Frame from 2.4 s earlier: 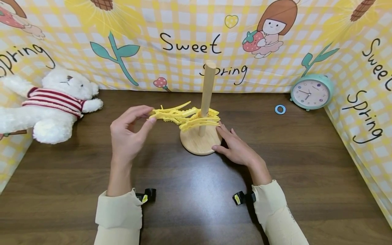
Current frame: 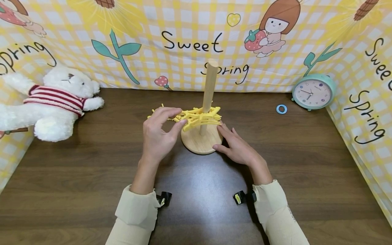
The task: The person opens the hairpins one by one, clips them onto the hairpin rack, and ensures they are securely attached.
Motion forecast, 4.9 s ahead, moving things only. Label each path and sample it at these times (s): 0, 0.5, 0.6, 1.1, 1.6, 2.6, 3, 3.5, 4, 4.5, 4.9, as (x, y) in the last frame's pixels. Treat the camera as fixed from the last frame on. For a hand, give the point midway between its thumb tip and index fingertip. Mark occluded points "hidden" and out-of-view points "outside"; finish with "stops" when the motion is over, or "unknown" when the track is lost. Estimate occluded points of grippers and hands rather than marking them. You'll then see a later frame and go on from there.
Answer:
left hand: (178, 116) (181, 117) (182, 116) (183, 115) (182, 115) (166, 109) (155, 110) (148, 113) (149, 114) (148, 117) (148, 120)

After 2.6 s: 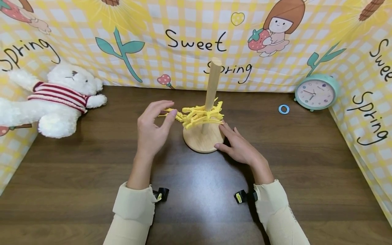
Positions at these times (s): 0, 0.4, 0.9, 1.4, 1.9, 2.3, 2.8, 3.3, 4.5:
yellow hairpin: (174, 118) (174, 118) (174, 118) (172, 117) (175, 118) (173, 122) (171, 114) (171, 104) (196, 101)
left hand: (169, 108) (157, 109) (151, 112) (151, 112) (151, 115) (151, 118) (147, 114) (147, 106) (170, 105)

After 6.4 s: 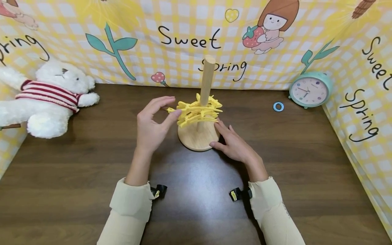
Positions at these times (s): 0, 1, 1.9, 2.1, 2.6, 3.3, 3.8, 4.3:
yellow hairpin: (171, 110) (171, 110) (170, 108) (168, 110) (162, 98) (186, 99) (197, 99) (200, 102)
left hand: (171, 105) (155, 104) (149, 105) (146, 108) (139, 99) (158, 106) (174, 104) (180, 104)

